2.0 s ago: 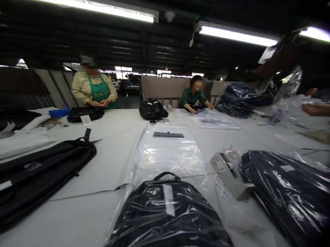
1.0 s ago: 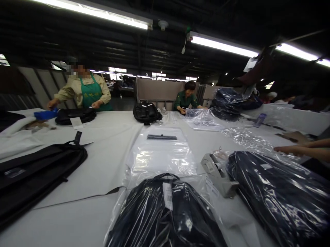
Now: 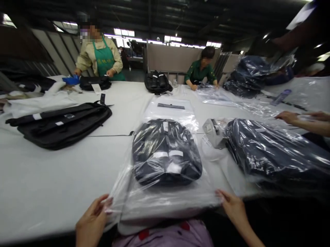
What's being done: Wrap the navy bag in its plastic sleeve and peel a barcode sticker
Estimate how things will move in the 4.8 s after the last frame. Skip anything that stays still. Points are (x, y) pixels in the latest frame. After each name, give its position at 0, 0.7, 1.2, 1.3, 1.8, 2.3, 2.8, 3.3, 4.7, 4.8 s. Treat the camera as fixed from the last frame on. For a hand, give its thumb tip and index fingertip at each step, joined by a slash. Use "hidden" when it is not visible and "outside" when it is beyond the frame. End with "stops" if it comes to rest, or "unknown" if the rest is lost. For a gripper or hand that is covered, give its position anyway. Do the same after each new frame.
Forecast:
clear plastic sleeve: (165, 168) (168, 174) (171, 176) (171, 176) (168, 169) (169, 165) (168, 164) (168, 165) (166, 153) (166, 152)
left hand: (109, 194)/(107, 191) (108, 226)/(107, 220) (99, 232)/(100, 219) (107, 221)/(108, 208) (163, 189)/(164, 189) (157, 196)/(160, 196) (165, 227)/(166, 191) (161, 194)/(159, 199) (160, 167)/(159, 169) (156, 169)/(164, 163)
right hand: (220, 186)/(218, 184) (224, 209)/(223, 197) (237, 217)/(238, 202) (233, 211)/(233, 199) (182, 185)/(183, 188) (184, 192)/(182, 192) (189, 196)/(186, 199) (188, 211)/(188, 200) (184, 165)/(189, 172) (184, 165)/(189, 171)

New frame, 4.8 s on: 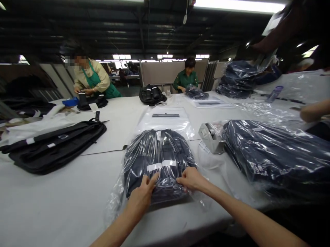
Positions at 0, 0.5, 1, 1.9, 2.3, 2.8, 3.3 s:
left hand: (149, 188)/(157, 180) (149, 189)/(169, 180) (149, 190)/(171, 182) (110, 245)/(117, 191) (109, 213)/(116, 213) (99, 194)/(94, 190) (171, 194)/(175, 186)
right hand: (180, 180)/(185, 187) (212, 210)/(203, 173) (206, 168)/(208, 169) (157, 183)/(160, 188) (158, 182)/(161, 187) (157, 179)/(160, 184) (168, 160)/(165, 164)

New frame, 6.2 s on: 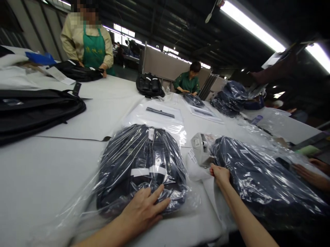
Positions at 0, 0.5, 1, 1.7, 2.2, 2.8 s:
left hand: (157, 216)/(169, 201) (159, 216)/(169, 201) (159, 215)/(168, 201) (158, 217)/(168, 201) (129, 169)/(132, 175) (97, 216)/(93, 215)
right hand: (209, 163)/(210, 168) (191, 187)/(192, 193) unknown

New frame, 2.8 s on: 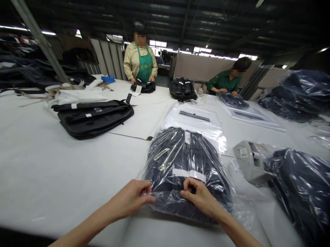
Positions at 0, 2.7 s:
left hand: (153, 199)/(149, 198) (173, 210)/(175, 195)
right hand: (182, 193)/(186, 193) (270, 182)/(267, 186)

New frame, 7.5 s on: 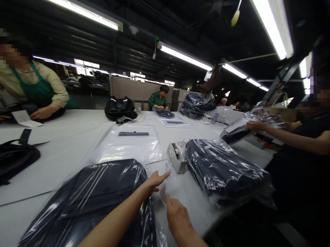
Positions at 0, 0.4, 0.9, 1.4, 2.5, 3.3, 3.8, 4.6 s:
barcode sticker sheet: (169, 180) (165, 196) (179, 218) (190, 219) (184, 207) (177, 202) (171, 192) (171, 192)
single barcode sticker: hidden hidden hidden hidden hidden (193, 243) (182, 193) (107, 185)
left hand: (169, 178)/(163, 176) (170, 180)/(170, 177) (172, 185)/(165, 182) outside/(190, 236) outside/(188, 235) (187, 238)/outside (131, 227)/(140, 204) (93, 237)/(103, 206)
right hand: (168, 215)/(161, 200) (180, 184)/(175, 187) (189, 235)/(182, 228) outside/(202, 237) outside/(197, 237) outside (183, 201)/(183, 196) (107, 184)/(108, 186)

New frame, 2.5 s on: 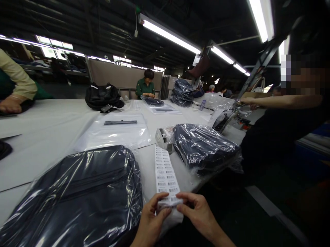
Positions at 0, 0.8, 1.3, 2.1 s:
barcode sticker sheet: (167, 178) (162, 176) (158, 169) (158, 169)
single barcode sticker: hidden (172, 201) (164, 167) (93, 170)
left hand: (169, 208)/(168, 196) (167, 198)/(168, 208) (113, 194)/(123, 177) (82, 210)/(90, 186)
right hand: (179, 207)/(176, 197) (179, 203)/(179, 207) (164, 172)/(166, 169) (93, 168)/(95, 171)

